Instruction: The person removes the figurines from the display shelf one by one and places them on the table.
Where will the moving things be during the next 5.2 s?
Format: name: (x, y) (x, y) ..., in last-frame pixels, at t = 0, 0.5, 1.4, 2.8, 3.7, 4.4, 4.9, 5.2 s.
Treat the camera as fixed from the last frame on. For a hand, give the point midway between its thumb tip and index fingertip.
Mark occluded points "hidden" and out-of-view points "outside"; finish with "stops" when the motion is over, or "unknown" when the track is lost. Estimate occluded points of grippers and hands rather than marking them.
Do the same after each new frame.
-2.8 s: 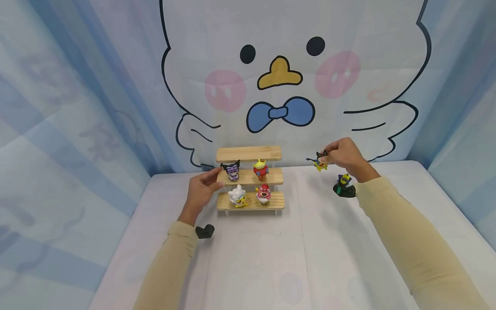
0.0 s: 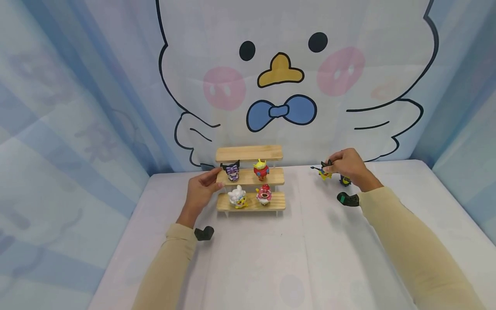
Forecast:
right hand: (325, 166) (325, 168) (323, 170) (323, 173) (323, 169) (319, 161) (305, 166) (297, 167)

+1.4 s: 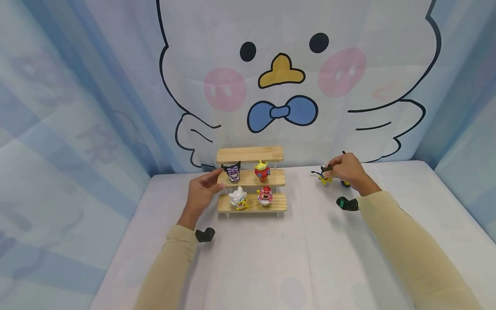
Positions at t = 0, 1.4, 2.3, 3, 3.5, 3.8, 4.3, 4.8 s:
right hand: (325, 171) (324, 174) (324, 170) (320, 162) (306, 167) (298, 168) (285, 169) (270, 169)

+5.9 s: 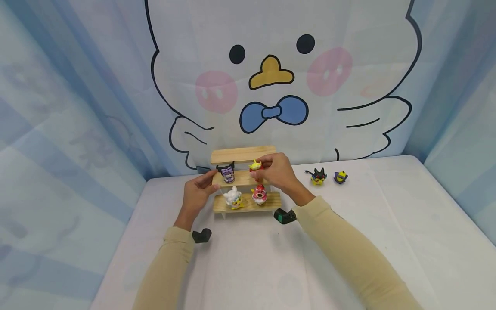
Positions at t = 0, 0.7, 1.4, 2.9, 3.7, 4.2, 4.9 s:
red figurine with yellow-green head: (257, 169) (264, 169) (273, 169) (295, 170) (303, 171) (307, 172) (314, 173)
right hand: (254, 167) (262, 167) (272, 168) (293, 169) (300, 170) (305, 170) (312, 171)

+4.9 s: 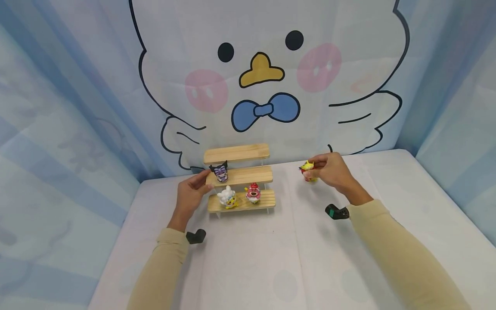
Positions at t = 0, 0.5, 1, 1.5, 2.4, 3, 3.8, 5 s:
red figurine with yellow-green head: (307, 171) (313, 171) (319, 171) (322, 172) (328, 173) (331, 175) (335, 175) (338, 176)
right hand: (306, 168) (311, 167) (316, 168) (320, 169) (326, 170) (328, 171) (332, 172) (336, 173)

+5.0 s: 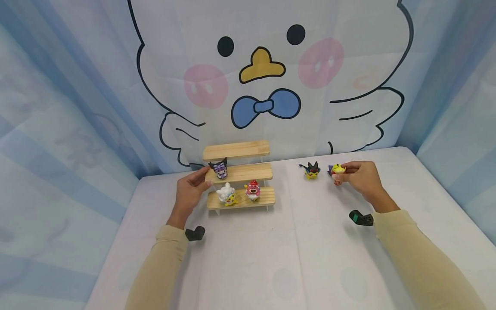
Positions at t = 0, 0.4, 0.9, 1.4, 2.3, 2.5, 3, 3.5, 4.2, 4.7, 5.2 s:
right hand: (337, 171) (339, 171) (339, 173) (339, 174) (339, 176) (339, 177) (339, 177) (339, 174) (327, 156) (298, 155) (277, 158)

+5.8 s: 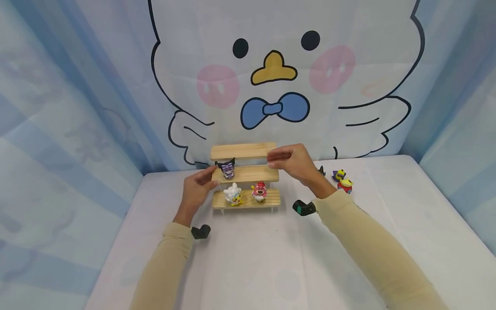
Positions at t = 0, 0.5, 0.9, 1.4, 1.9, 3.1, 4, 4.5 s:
black and purple Kuromi figurine: (227, 169) (227, 169) (227, 169) (227, 169) (227, 170) (232, 168) (250, 163) (261, 162)
right hand: (269, 160) (258, 160) (250, 160) (238, 160) (229, 164) (229, 165) (247, 162) (258, 161)

